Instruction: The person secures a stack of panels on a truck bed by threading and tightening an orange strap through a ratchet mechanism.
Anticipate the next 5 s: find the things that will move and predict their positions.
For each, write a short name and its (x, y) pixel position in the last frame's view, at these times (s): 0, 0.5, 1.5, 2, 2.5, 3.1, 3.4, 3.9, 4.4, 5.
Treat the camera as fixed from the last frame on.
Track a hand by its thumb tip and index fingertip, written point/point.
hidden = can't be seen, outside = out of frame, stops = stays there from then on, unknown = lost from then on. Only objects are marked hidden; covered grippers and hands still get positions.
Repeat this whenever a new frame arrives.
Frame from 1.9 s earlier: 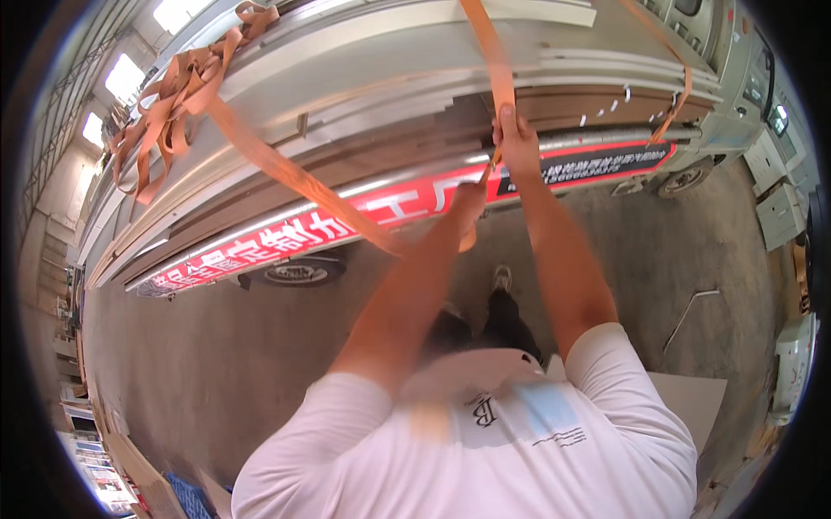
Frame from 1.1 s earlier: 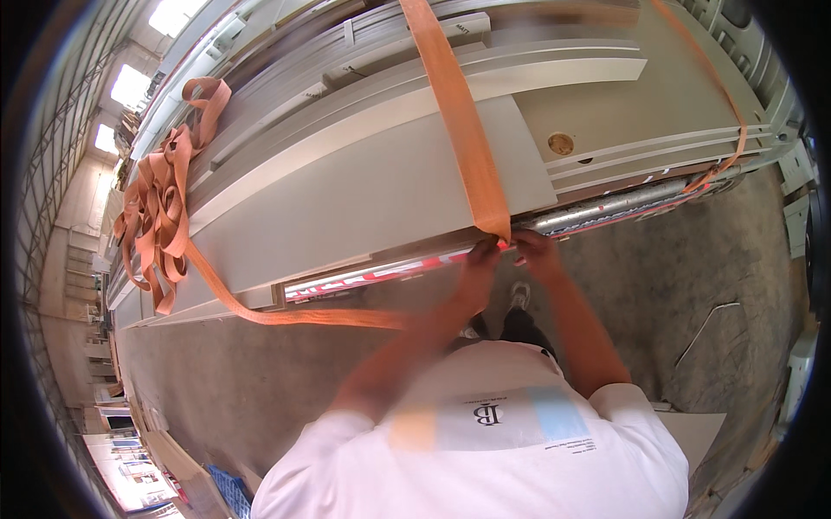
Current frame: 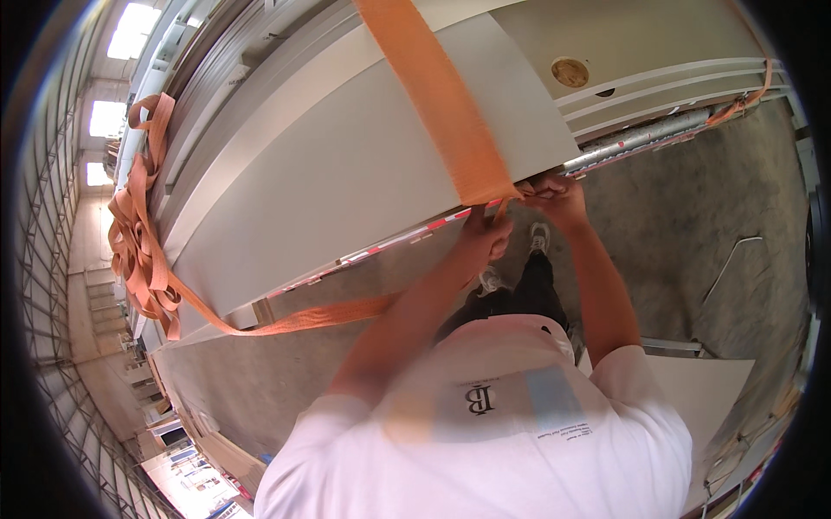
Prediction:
long orange webbing strap: (504, 197) (497, 208) (516, 189) (513, 187) (517, 186) (482, 242) (421, 279) (279, 320) (197, 297) (147, 318)
left hand: (505, 226)/(507, 217) (472, 260)/(465, 247) (484, 228)/(495, 202) (480, 224)/(492, 203) (481, 223)/(483, 207) (471, 281)/(473, 270) (400, 306)/(400, 288) (322, 369)/(318, 352) (281, 350)/(281, 325) (208, 325)/(167, 297)
right hand: (523, 195)/(526, 191) (541, 190)/(532, 193) (520, 184)/(516, 183) (511, 182)/(509, 182) (515, 174)/(509, 177) (541, 198)/(532, 208) (450, 265)/(443, 249) (278, 363)/(273, 350) (214, 384)/(204, 372) (206, 430)/(203, 421)

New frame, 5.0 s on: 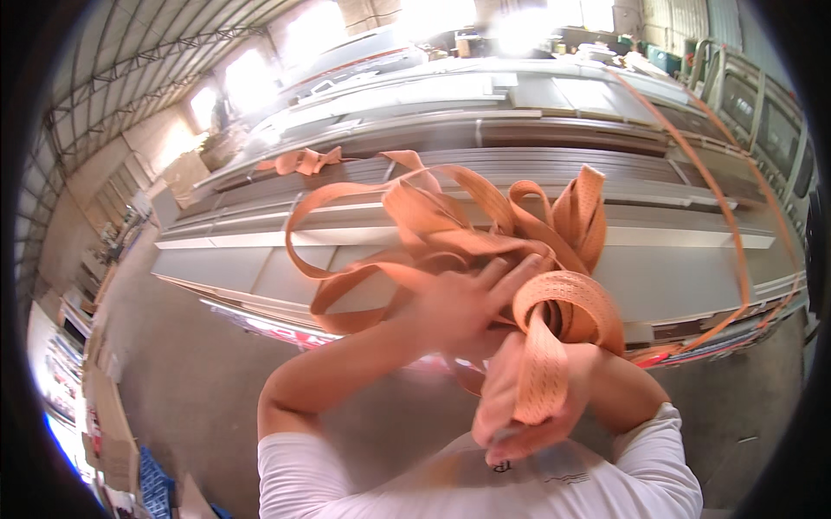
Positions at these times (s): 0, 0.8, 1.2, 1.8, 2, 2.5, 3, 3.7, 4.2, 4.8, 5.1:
long orange webbing strap: (500, 253) (330, 211) (332, 226) (376, 178) (402, 230) (446, 364) (407, 412) (448, 410) (460, 412) (515, 416) (529, 403)
left hand: (511, 330)/(534, 263) (243, 127)/(242, 126) (295, 185)/(303, 160) (266, 115)/(266, 101) (287, 141)/(290, 128) (455, 442)/(469, 432) (453, 460)/(458, 465) (474, 363)/(483, 360) (472, 361)/(476, 356) (493, 358)/(499, 354) (499, 361)/(504, 362)
right hand: (496, 460)/(500, 443) (484, 319)/(499, 313) (453, 316)/(461, 308) (753, 457)/(732, 473) (668, 484)/(655, 490) (431, 439)/(428, 432) (407, 428)/(408, 432) (448, 403)/(447, 401) (459, 405)/(462, 406) (515, 426)/(532, 424) (530, 422)/(544, 426)

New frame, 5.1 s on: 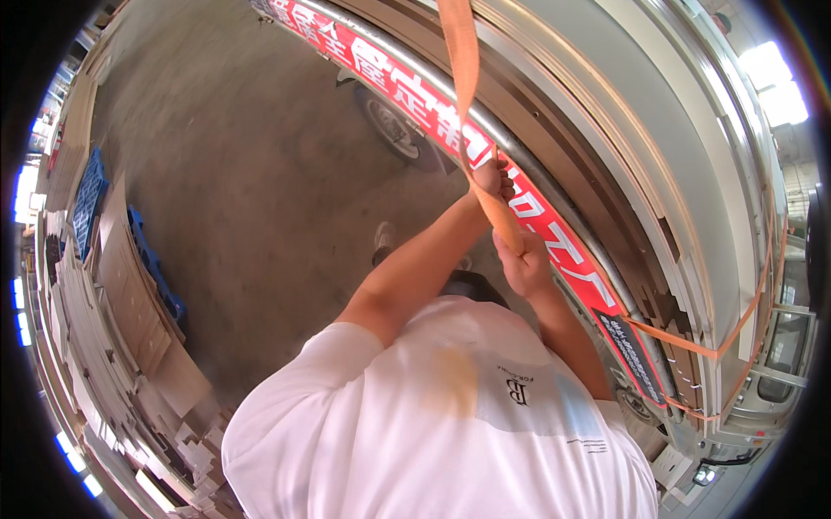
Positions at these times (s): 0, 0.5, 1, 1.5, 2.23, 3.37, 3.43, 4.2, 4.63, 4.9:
long orange webbing strap: (500, 218) (491, 237) (488, 179) (447, 144) (454, 138) outside hidden hidden hidden hidden
left hand: (498, 159)/(503, 163) (504, 166)/(506, 184) (502, 172)/(499, 180) (482, 175)/(489, 186) (475, 170)/(477, 176) outside outside unknown
right hand: (498, 231)/(504, 249) (501, 242)/(499, 241) (487, 193)/(495, 182) (469, 176)/(470, 179) (471, 184)/(477, 178) unknown

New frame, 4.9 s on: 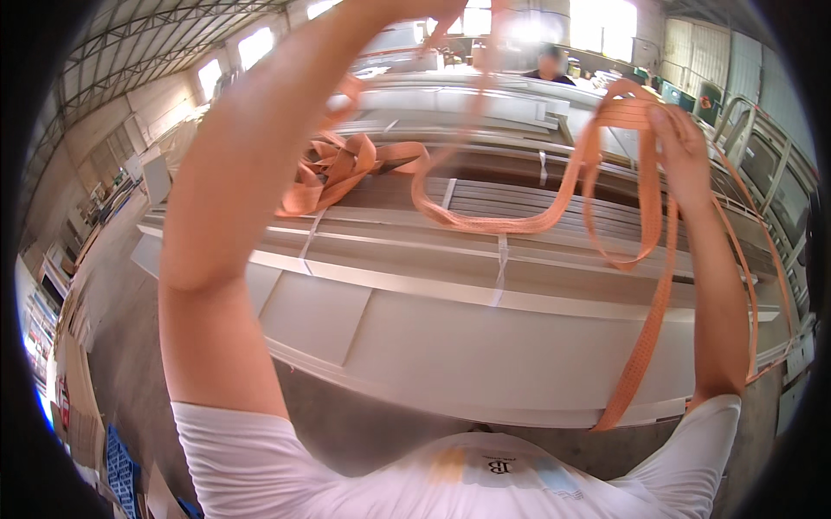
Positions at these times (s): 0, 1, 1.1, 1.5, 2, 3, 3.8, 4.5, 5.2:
long orange webbing strap: (610, 130) (618, 189) (616, 177) (666, 192) (627, 171) (474, 278) (624, 296) (553, 368) (564, 311)
left hand: outside (587, 118)/(597, 116) (575, 106)/(588, 101) (236, 70)/(233, 65) (448, 74)/(471, 58) (460, 170)/(471, 169) (653, 275)/(619, 288) (677, 235)/(654, 250) (538, 346)/(560, 331)
right hand: (658, 111)/(647, 110) (622, 122)/(616, 104) (632, 122)/(623, 109) (696, 160)/(685, 159) (663, 107)/(655, 108) (638, 151)/(637, 177) (591, 93)/(584, 124) (534, 422)/(539, 414) (557, 315)/(552, 324)

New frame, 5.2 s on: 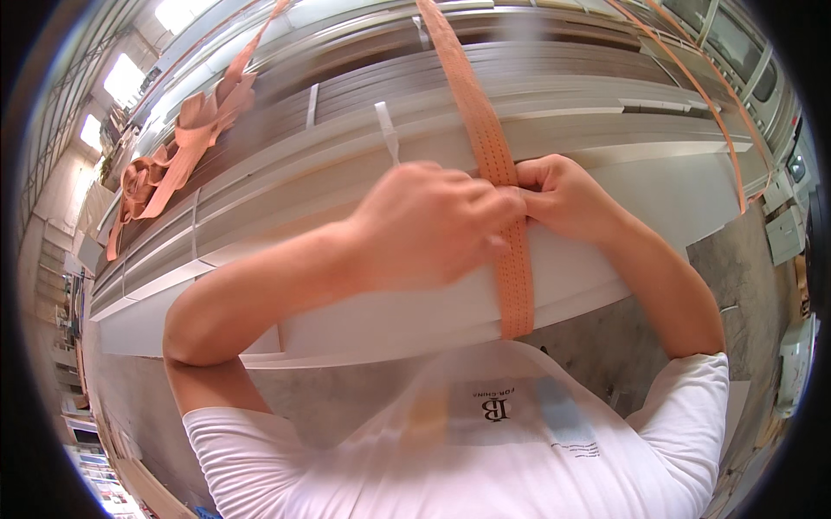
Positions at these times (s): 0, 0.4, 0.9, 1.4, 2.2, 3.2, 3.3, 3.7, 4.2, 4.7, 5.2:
long orange webbing strap: (504, 182) (510, 195) (489, 127) stops
knotted orange webbing strap: (182, 149) (182, 149) (182, 149) (182, 149) (182, 149) (149, 174) (171, 148) (188, 136) (111, 308) (117, 321) (172, 266)
left hand: (485, 238)/(506, 211) (487, 265)/(509, 228) (479, 245)/(513, 225) (485, 416)/(495, 406) (442, 434)/(439, 425) (331, 449)/(333, 441) (312, 445)/(314, 438) (279, 429)/(285, 429) (155, 397)/(144, 387) (144, 400)/(144, 391) (180, 399)/(184, 389)
right hand: (496, 190)/(495, 202) (543, 234)/(550, 235) (598, 331)/(595, 335) (569, 359)/(566, 359) (553, 256)/(556, 243) (174, 215)/(163, 167) (169, 174)/(174, 110) (182, 142)/(183, 120) (116, 358)/(111, 356) (133, 385)/(120, 375) (184, 158)/(188, 109)

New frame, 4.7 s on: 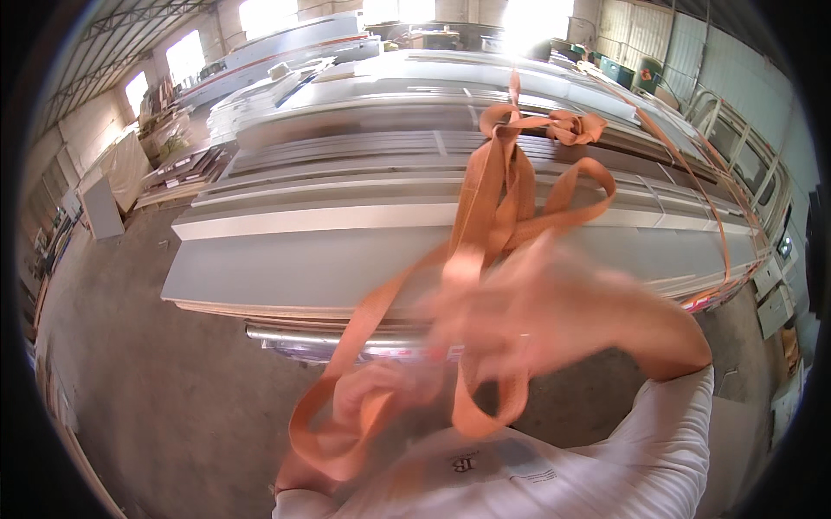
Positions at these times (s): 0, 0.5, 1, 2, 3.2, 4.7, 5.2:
knotted orange webbing strap: (487, 227) (505, 219) (487, 266) (486, 313) (446, 433) (510, 439) (494, 427)
left hand: (406, 404)/(414, 385) (378, 416)/(384, 400) (430, 415)/(426, 357) (371, 426)/(379, 425) (339, 427)/(345, 418) (490, 469)/(493, 453) (453, 401)/(479, 393)
right hand: (503, 346)/(462, 327) (563, 137)/(579, 110) (508, 406)/(506, 399) (527, 230)/(524, 230) (553, 422)/(549, 414) (542, 430)/(530, 417) (520, 449)/(519, 444)

